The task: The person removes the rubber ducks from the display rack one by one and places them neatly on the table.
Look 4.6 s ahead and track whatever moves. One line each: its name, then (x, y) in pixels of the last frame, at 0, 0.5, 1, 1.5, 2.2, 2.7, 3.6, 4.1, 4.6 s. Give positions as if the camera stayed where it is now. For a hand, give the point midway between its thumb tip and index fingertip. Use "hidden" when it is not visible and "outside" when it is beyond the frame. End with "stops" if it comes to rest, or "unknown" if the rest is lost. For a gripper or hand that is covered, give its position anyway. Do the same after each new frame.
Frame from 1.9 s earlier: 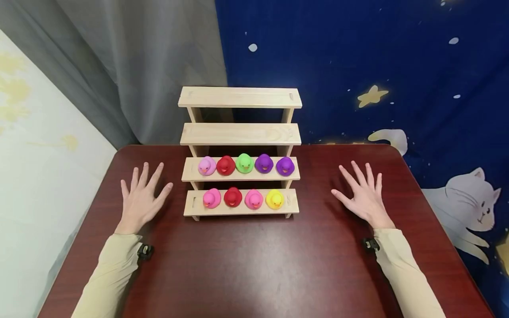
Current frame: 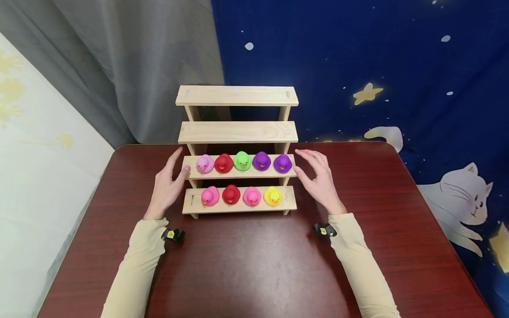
purple rubber duck: (282, 163) (282, 163) (282, 163) (286, 161) (301, 158) (306, 160) (304, 169) stops
left hand: (180, 157) (185, 164) stops
right hand: (291, 160) (282, 161) (279, 161) (284, 159) (301, 158) (306, 159) (303, 167) (303, 167) (303, 163)

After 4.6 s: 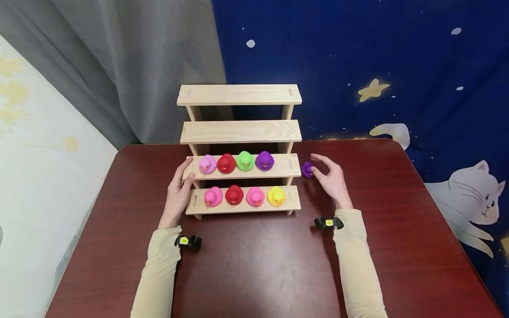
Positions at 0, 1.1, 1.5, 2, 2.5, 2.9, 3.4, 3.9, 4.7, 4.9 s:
purple rubber duck: (265, 161) (265, 161) (265, 161) (264, 161) (264, 162) (267, 162) (276, 162) (289, 163) (307, 161) (311, 162)
right hand: (307, 162) (284, 159) (268, 159) (257, 158) (261, 159) (264, 160) (273, 160) (286, 160) (306, 159) (310, 159)

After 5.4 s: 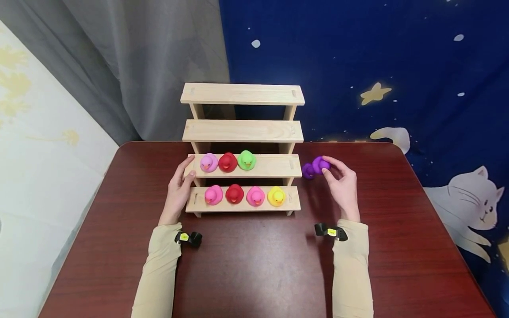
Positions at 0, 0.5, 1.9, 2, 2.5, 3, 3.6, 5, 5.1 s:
right hand: (320, 163) (323, 164) (321, 169) (321, 169) (326, 167) (324, 166) (316, 164) (263, 160) (259, 159)

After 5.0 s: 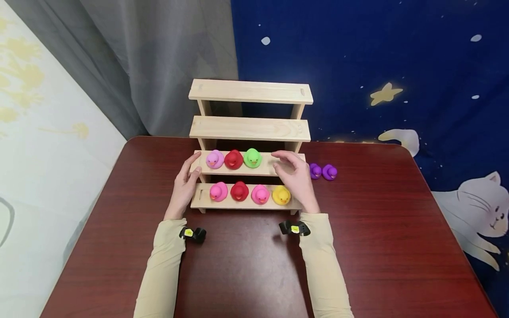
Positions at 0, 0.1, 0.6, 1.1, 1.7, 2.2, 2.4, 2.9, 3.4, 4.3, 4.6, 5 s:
green rubber duck: (252, 158) (252, 158) (252, 158) (253, 158) (260, 158) (272, 156) (277, 156) (290, 158) (302, 160) (323, 163) (332, 165) (339, 167)
right hand: (269, 159) (265, 158) (250, 154) (247, 156) (257, 154) (269, 153) (274, 154) (288, 155) (301, 158) (323, 162) (332, 165) (339, 166)

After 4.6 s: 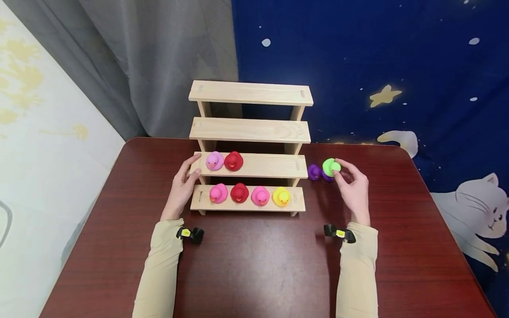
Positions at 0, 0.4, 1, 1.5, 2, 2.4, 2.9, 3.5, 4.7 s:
green rubber duck: (332, 167) (339, 169) (349, 171) (348, 174) stops
right hand: (332, 166) (339, 168) (349, 169) (348, 171) (344, 174) (344, 173) (347, 169) (344, 161) (269, 160)

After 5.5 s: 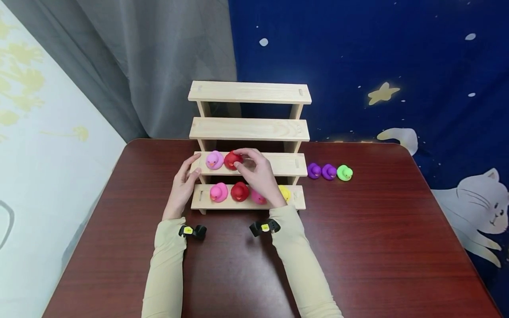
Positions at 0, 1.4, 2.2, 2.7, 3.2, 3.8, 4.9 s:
red rubber duck: (233, 161) (244, 163) (265, 160) (275, 160) (289, 161) (305, 161) (337, 166)
right hand: (229, 158) (238, 161) (260, 157) (273, 157) (288, 158) (305, 159) (338, 164)

